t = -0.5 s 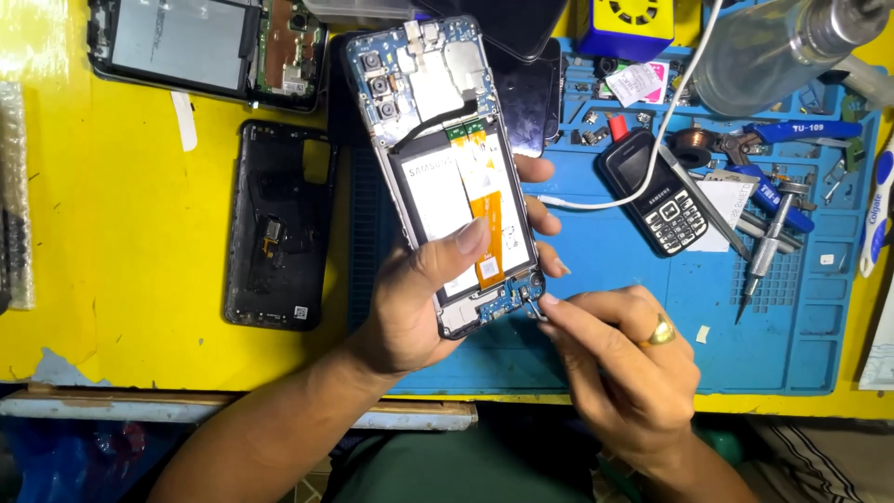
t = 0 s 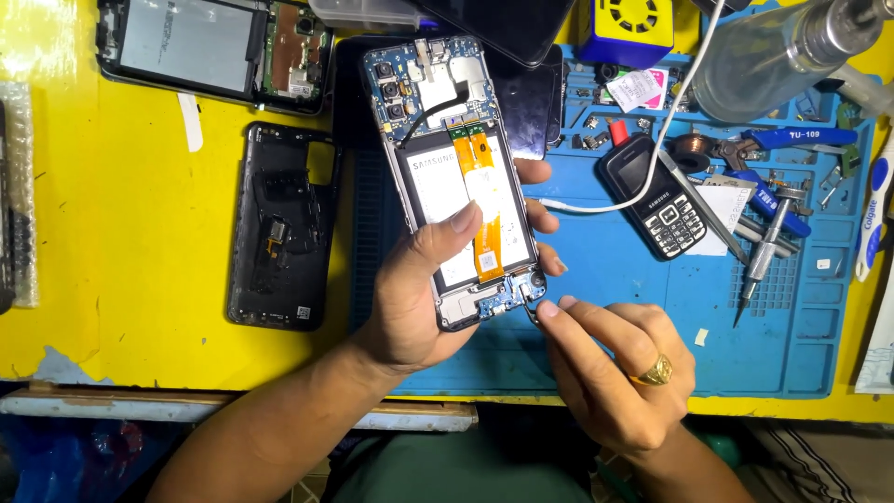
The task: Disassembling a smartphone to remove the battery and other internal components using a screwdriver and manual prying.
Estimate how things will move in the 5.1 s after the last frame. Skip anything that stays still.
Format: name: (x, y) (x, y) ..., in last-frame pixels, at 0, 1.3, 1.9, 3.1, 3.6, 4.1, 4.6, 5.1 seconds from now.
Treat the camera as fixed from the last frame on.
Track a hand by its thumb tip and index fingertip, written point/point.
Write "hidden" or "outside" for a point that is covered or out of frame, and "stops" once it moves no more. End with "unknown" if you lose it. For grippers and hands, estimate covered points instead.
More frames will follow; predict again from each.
opened Samsung smartphone: (453, 184) (473, 184) (490, 196) (469, 195) (466, 196) (491, 205) (483, 199) (526, 223)
metal tweezers: (536, 314) (549, 327) (575, 346) (522, 342) (521, 334) (542, 345) (551, 350) hidden
small blue charging circuit board: (506, 296) (518, 319) (524, 327) (516, 321) (520, 310) (539, 316) (577, 319) (614, 322)
left hand: (470, 215)/(526, 174) (504, 274)/(558, 196) (516, 263)/(577, 210) (506, 248)/(549, 196) (499, 237)/(539, 186) (534, 265)/(563, 207) (519, 236)/(552, 195) (576, 315)/(601, 253)
right hand: (556, 316)/(551, 306) (562, 330)/(560, 318) (580, 354)/(591, 332) (524, 347)/(533, 334) (533, 335)/(537, 314) (560, 353)/(542, 345) (568, 369)/(570, 351) (631, 348)/(621, 338)

